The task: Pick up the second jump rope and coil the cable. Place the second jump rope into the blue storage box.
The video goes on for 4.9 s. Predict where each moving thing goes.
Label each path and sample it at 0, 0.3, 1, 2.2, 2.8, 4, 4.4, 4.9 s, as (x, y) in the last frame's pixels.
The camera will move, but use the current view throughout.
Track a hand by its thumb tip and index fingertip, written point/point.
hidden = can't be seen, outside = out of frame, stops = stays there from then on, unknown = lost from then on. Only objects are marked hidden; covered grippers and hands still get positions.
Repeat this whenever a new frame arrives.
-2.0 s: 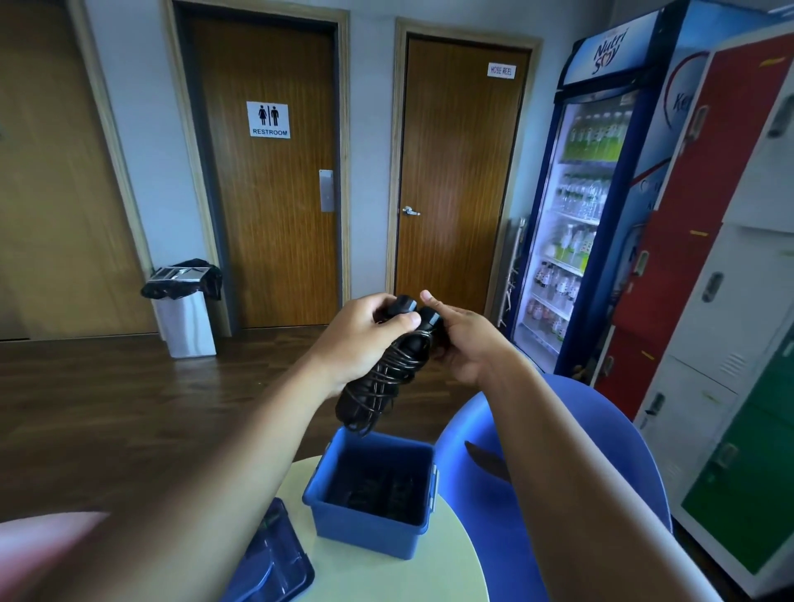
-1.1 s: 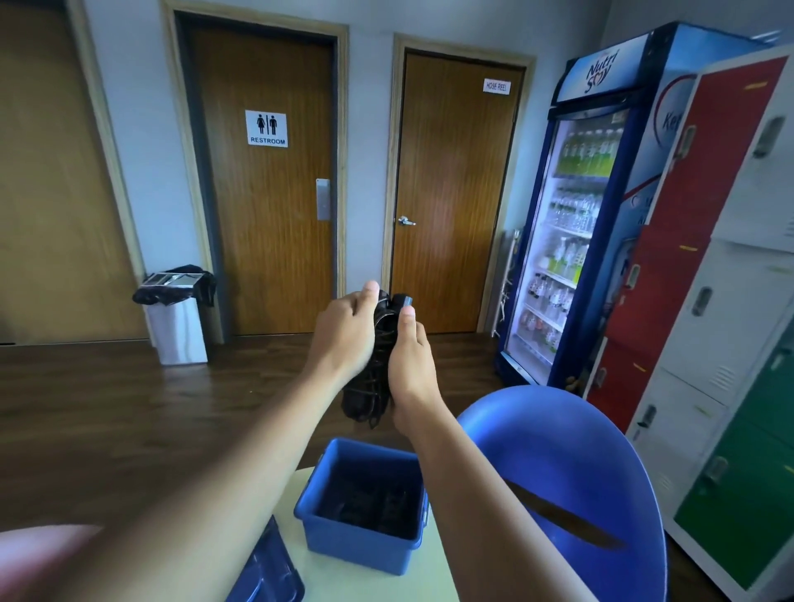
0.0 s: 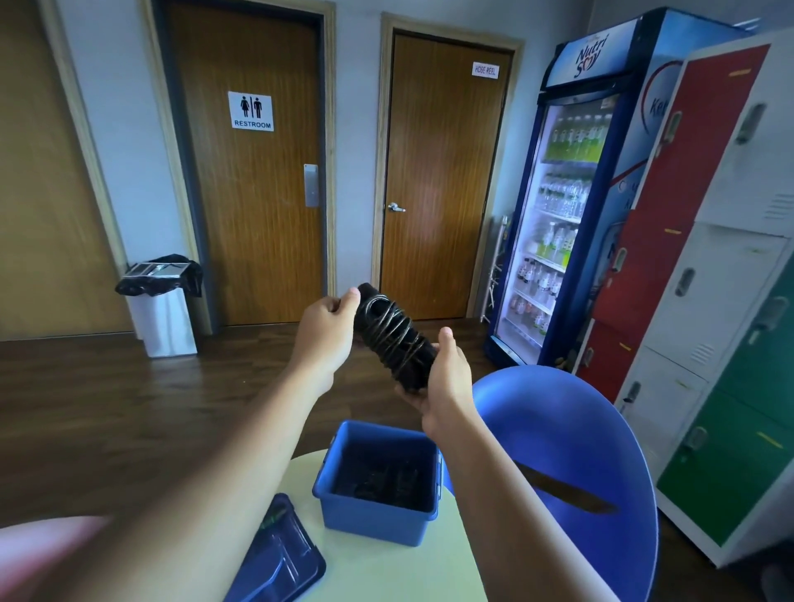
black coiled jump rope: (396, 338) (377, 356) (372, 387) (360, 450) (362, 463) (353, 464) stops
left hand: (353, 285)/(350, 321) (342, 294)/(346, 328) (341, 345)/(342, 376) (367, 456)/(343, 445) (369, 469)/(346, 462) (351, 482)/(339, 469) (347, 486)/(340, 469) (353, 476)/(347, 482)
right hand: (441, 331)/(418, 352) (436, 348)/(426, 384) (430, 375)/(426, 402) (413, 462)/(417, 457) (418, 461)/(417, 458) (377, 486)/(376, 470) (374, 489)/(375, 476) (374, 495)/(377, 465)

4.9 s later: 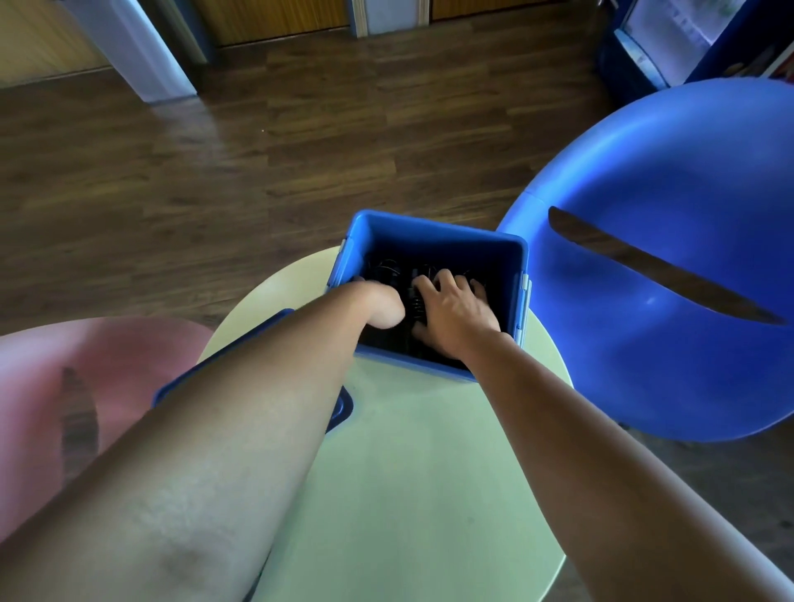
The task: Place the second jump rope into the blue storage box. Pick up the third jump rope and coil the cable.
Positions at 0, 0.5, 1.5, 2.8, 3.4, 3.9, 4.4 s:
black coiled jump rope: (383, 281) (375, 298) stops
jump rope with green-striped black handles: (268, 519) (268, 519) (247, 552) hidden hidden hidden hidden
left hand: (380, 300)/(373, 301) (329, 267)/(346, 276) (216, 396)/(217, 367) unknown
right hand: (413, 325)/(419, 279) (431, 296)/(435, 289) (263, 497)/(297, 489) (46, 204)/(147, 241) unknown

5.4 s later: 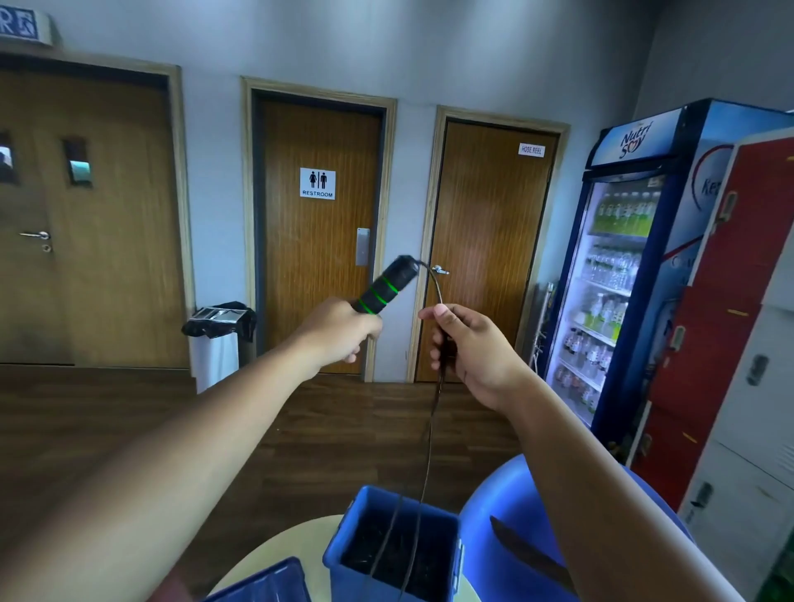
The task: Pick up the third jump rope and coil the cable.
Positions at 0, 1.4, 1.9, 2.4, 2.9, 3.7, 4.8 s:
jump rope with green-striped black handles: (378, 294) (418, 348) (412, 327) (468, 362) (432, 306) (469, 330) (481, 330)
left hand: (378, 331)/(373, 331) (414, 334)/(425, 373) (417, 337)/(393, 329) (446, 341)/(458, 353) (424, 289)/(412, 303) (448, 292)/(439, 323) (452, 302)/(461, 323)
right hand: (435, 307)/(416, 317) (481, 352)/(474, 378) (472, 387)/(476, 403) (481, 346)/(501, 372) (448, 377)/(437, 400) (489, 366)/(478, 385) (492, 372)/(472, 378)

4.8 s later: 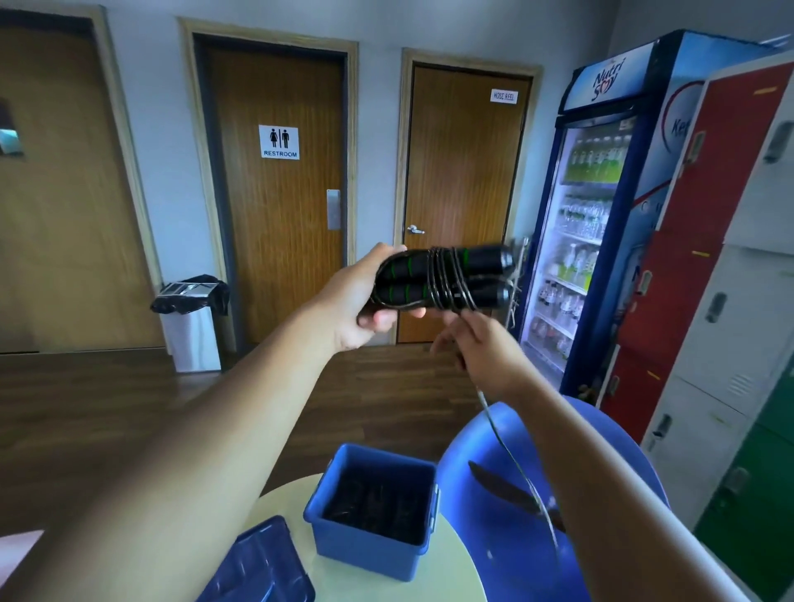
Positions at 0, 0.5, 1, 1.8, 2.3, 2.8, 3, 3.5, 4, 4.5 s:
jump rope with green-striped black handles: (438, 279) (410, 302) (427, 352) (383, 337) (412, 325) (405, 283) (396, 292) (410, 322) (386, 341) (387, 340)
left hand: (405, 251)/(416, 273) (409, 286)/(393, 296) (416, 295)/(403, 325) (396, 318)/(373, 325) (392, 267)/(381, 297) (379, 239)/(379, 281) (385, 244)/(369, 287) (409, 261)/(395, 296) (407, 305)/(418, 319) (417, 332)/(409, 284)
right hand: (451, 322)/(432, 330) (424, 364)/(413, 364) (443, 319)/(440, 319) (428, 342)/(426, 347) (425, 313)/(424, 321) (387, 331)/(388, 342) (400, 324)/(407, 323) (407, 301)/(414, 299) (397, 299)/(406, 308) (412, 285)/(421, 295)

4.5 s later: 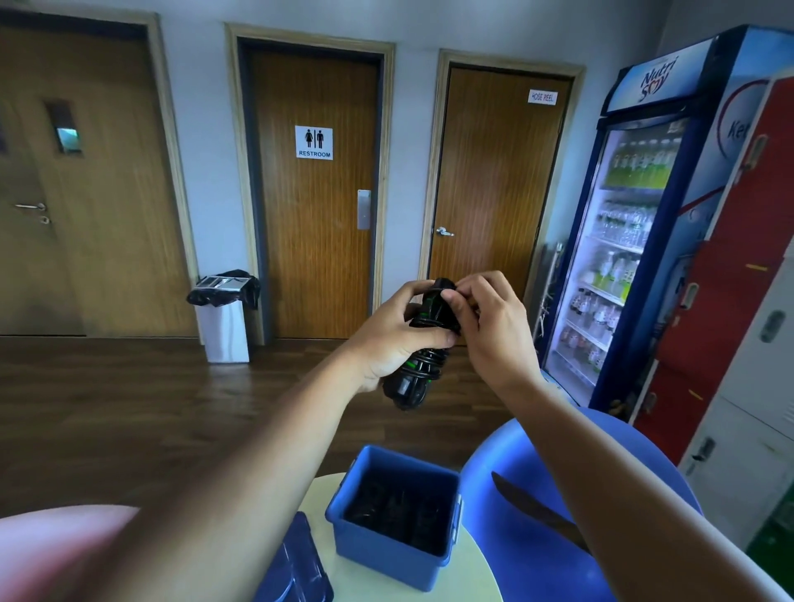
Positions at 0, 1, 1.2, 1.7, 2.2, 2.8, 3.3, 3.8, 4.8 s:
jump rope with green-striped black handles: (422, 348) (415, 365) (411, 362) (410, 354) (407, 356) (396, 346) (385, 315) (385, 316) (392, 321)
left hand: (453, 341)/(446, 290) (422, 313)/(433, 312) (421, 307)/(426, 310) (418, 298)/(417, 305) (423, 307)/(410, 314) (408, 297)/(398, 300) (388, 257)/(385, 254) (402, 263)/(401, 262) (372, 250)/(391, 273)
right hand: (449, 292)/(458, 302) (450, 310)/(454, 324) (455, 317)/(455, 317) (456, 302)/(451, 305) (448, 291)/(440, 297) (432, 312)/(426, 313) (425, 280)/(406, 277) (415, 252)/(404, 265) (418, 271)/(414, 274)

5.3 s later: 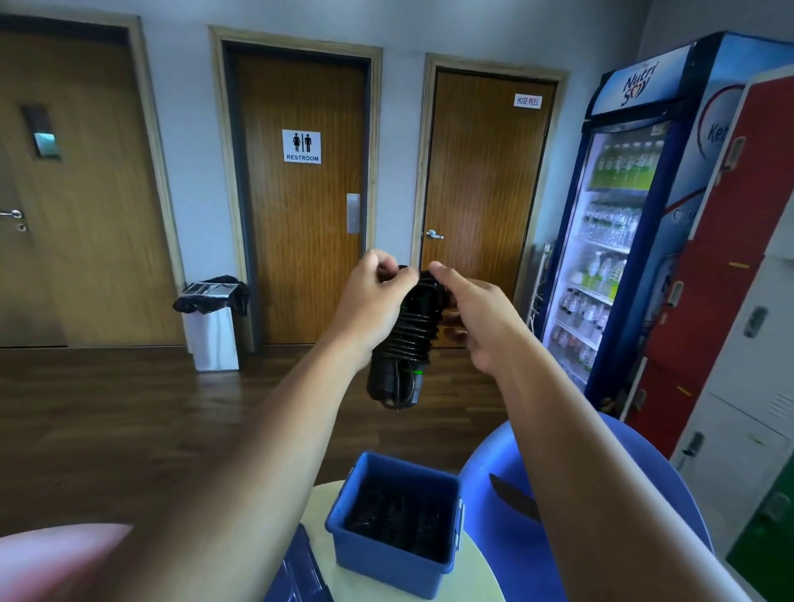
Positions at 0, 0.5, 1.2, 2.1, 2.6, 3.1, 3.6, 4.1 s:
jump rope with green-striped black handles: (407, 336) (409, 349) (413, 335) (394, 353) (376, 347) (387, 372) (371, 407) (388, 425)
left hand: (416, 264)/(403, 273) (413, 279)/(409, 279) (408, 287)/(421, 285) (405, 264)/(403, 291) (361, 278)/(369, 286) (360, 315)/(353, 325) (336, 356)/(330, 389) (363, 372)/(347, 410)
right hand: (430, 263)/(424, 288) (415, 280)/(414, 296) (427, 267)/(420, 272) (413, 279)/(392, 294) (414, 326)/(390, 336) (441, 368)/(416, 380) (431, 391)/(411, 421) (443, 409)/(426, 432)

